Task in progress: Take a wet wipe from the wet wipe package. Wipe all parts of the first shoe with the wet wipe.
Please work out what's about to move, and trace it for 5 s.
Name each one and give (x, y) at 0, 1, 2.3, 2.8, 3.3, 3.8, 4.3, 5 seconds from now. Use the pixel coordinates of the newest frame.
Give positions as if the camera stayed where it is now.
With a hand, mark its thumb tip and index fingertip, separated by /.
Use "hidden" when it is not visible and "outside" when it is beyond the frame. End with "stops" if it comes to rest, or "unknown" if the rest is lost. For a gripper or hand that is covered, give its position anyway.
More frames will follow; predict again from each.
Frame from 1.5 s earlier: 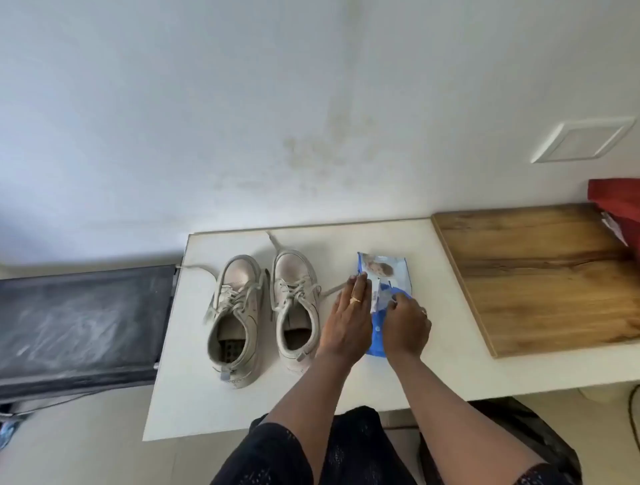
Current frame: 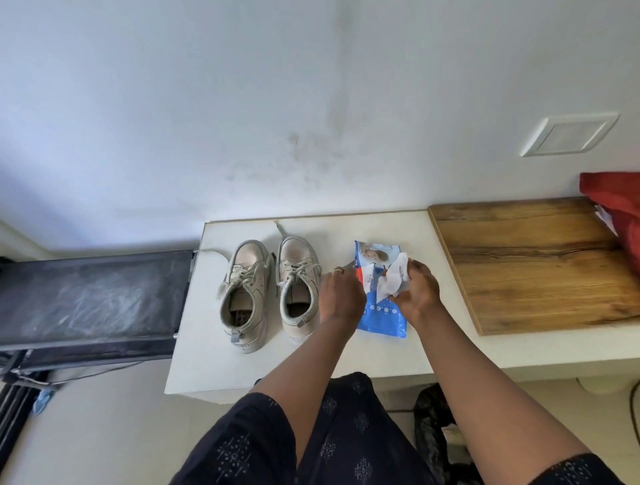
beige lace-up sneaker: (298, 286) (296, 276) (321, 313) (316, 296) (316, 289) (319, 288) (314, 296) (307, 293)
white wet wipe: (394, 277) (331, 304) (344, 273) (292, 327) (282, 313) (293, 312) (294, 322) (276, 330)
left hand: (349, 277)/(352, 273) (307, 290)/(296, 278) (290, 292)/(316, 309) (250, 302)/(315, 319) (244, 287)/(321, 310) (245, 288)/(325, 307) (229, 300)/(313, 310) (220, 293)/(309, 311)
right hand: (402, 261)/(397, 258) (320, 273)/(312, 271) (361, 269)/(349, 248) (298, 343)/(286, 330) (290, 319)/(282, 309) (303, 317)/(293, 307) (309, 333)/(292, 317) (285, 340)/(273, 326)

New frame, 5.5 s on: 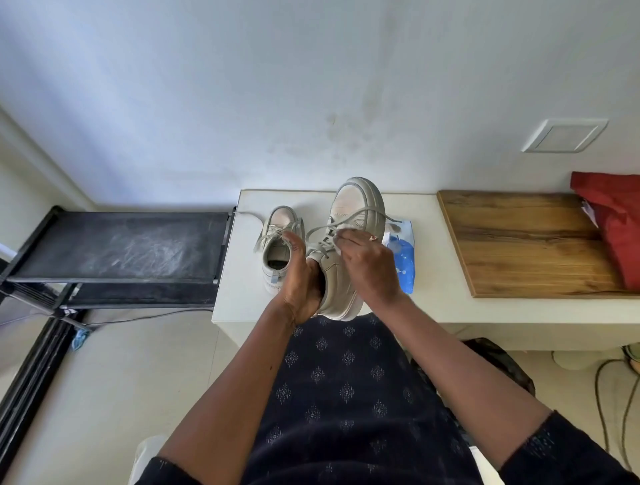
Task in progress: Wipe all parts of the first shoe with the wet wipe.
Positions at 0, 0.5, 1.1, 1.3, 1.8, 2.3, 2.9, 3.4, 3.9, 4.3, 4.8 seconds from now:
beige lace-up sneaker: (347, 245) (356, 250) (358, 244) (355, 242) (355, 253) (356, 247) (354, 263) (339, 248) (332, 234) (349, 263) (355, 265)
white wet wipe: (338, 243) (350, 236) (343, 261) (339, 261) (354, 229) (356, 265) (350, 239) (345, 282) (334, 255) (345, 232) (359, 231)
left hand: (289, 229)/(353, 243) (304, 233)/(364, 246) (301, 233)/(364, 256) (302, 232)/(351, 252) (299, 237)/(357, 245) (300, 242)/(361, 249) (326, 253)/(358, 255) (304, 247)/(343, 247) (299, 234)/(340, 237) (317, 247)/(351, 251) (327, 251)/(363, 257)
right hand: (343, 251)/(336, 242) (361, 238)/(351, 242) (341, 273)/(336, 263) (348, 280)/(335, 263) (365, 242)/(356, 232) (357, 285)/(362, 267) (367, 233)/(359, 219) (350, 275)/(349, 267) (347, 250)/(344, 243) (364, 226)/(358, 215) (376, 249)/(368, 232)

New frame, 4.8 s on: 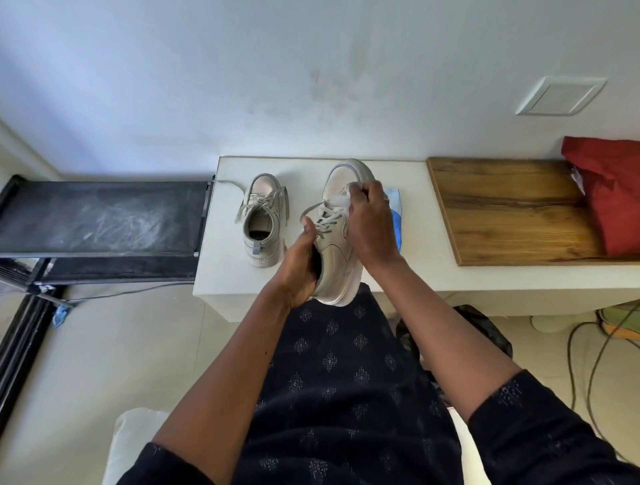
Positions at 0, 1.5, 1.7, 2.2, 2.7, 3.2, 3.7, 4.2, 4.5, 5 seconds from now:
beige lace-up sneaker: (338, 233) (336, 241) (334, 244) (323, 238) (317, 242) (308, 237) (309, 224) (312, 231) (306, 239) (301, 235)
white wet wipe: (343, 197) (347, 183) (341, 196) (333, 205) (323, 176) (320, 219) (320, 199) (320, 178) (316, 209) (317, 240)
left hand: (308, 218)/(346, 224) (324, 273)/(315, 260) (324, 274)/(322, 251) (314, 268)/(327, 251) (300, 273)/(303, 252) (295, 268)/(309, 248) (306, 257)/(306, 237) (295, 264)/(306, 248) stops
right hand: (360, 216)/(352, 198) (361, 183)/(345, 171) (351, 208)/(340, 191) (345, 219)/(335, 202) (336, 178)/(319, 171) (330, 236)/(325, 217) (334, 242)/(329, 212) (339, 180)/(327, 177) (336, 225)/(320, 214) (328, 262)/(324, 249)

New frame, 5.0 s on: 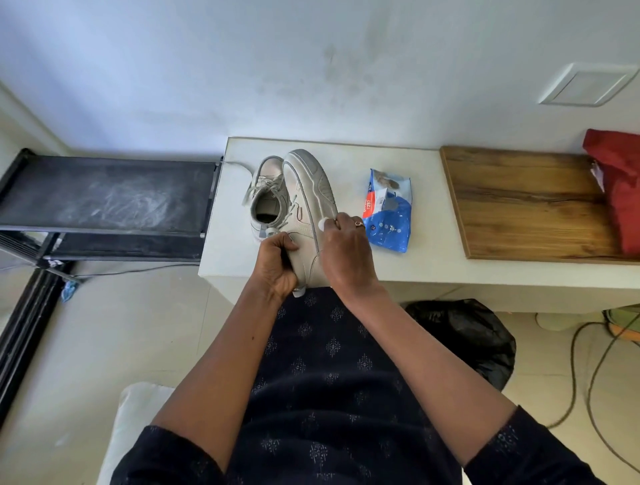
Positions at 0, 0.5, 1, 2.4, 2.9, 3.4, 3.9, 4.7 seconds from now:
beige lace-up sneaker: (310, 218) (326, 222) (336, 224) (333, 196) (340, 189) (341, 187) (337, 178) (325, 182)
white wet wipe: (325, 224) hidden hidden (306, 235) (313, 216) (318, 193) (317, 216) (311, 234)
left hand: (300, 249)/(312, 236) (325, 252)/(316, 238) (328, 259)/(322, 250) (287, 198)/(322, 204) (267, 177)/(348, 191) (278, 171)/(353, 183) (269, 156)/(350, 174) (251, 162)/(335, 170)
right hand: (335, 247)/(332, 234) (352, 210)/(340, 202) (359, 213)/(352, 203) (322, 236)/(311, 232) (339, 224)/(319, 213) (333, 197)/(322, 191) (336, 224)/(321, 211) (336, 225)/(317, 224)

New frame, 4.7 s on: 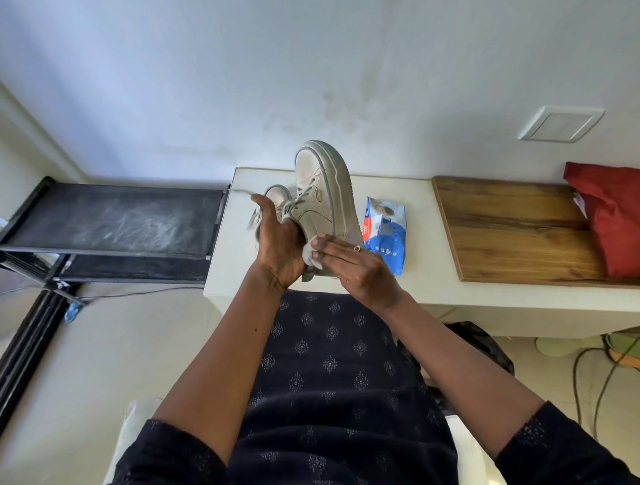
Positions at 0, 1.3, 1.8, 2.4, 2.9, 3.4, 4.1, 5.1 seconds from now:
beige lace-up sneaker: (324, 208) (337, 194) (337, 203) (338, 205) (338, 204) (335, 220) (343, 242) (324, 254)
white wet wipe: (311, 254) (355, 131) (325, 176) (345, 185) (354, 134) (345, 177) (346, 168) (339, 217)
left hand: (259, 190)/(333, 197) (333, 238)/(321, 240) (330, 244)/(319, 246) (333, 248)/(324, 252) (335, 240)/(322, 240) (335, 248)/(328, 247) (324, 273)/(320, 258) (310, 280)/(298, 268)
right hand: (333, 246)/(317, 245) (379, 153)/(360, 129) (348, 185)/(331, 181) (358, 189)/(347, 191) (370, 149)/(356, 139) (365, 187)/(350, 183) (370, 169)/(349, 156) (348, 238)/(339, 225)

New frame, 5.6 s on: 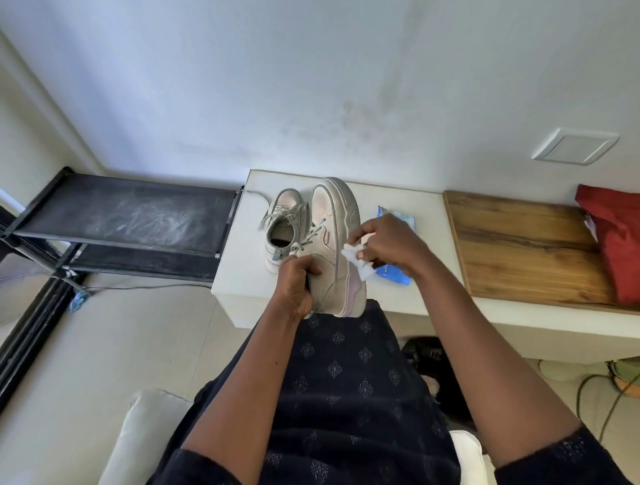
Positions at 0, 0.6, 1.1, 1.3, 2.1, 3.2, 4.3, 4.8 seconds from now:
beige lace-up sneaker: (333, 248) (335, 236) (338, 243) (340, 234) (352, 236) (358, 221) (343, 228) (343, 231)
white wet wipe: (358, 257) (360, 246) (362, 238) (368, 233) (358, 220) (325, 238) (325, 229) (331, 271)
left hand: (321, 275)/(316, 253) (328, 260)/(334, 248) (327, 262)/(331, 245) (330, 257)/(329, 240) (336, 260)/(330, 248) (292, 209)/(365, 227) (296, 212)/(355, 223) (293, 211)/(359, 232)
right hand: (368, 253)/(350, 247) (362, 231)/(354, 197) (373, 243)/(362, 234) (372, 240)/(363, 227) (374, 225)/(358, 212) (334, 239)/(326, 236) (343, 242)/(333, 232) (343, 271)/(333, 263)

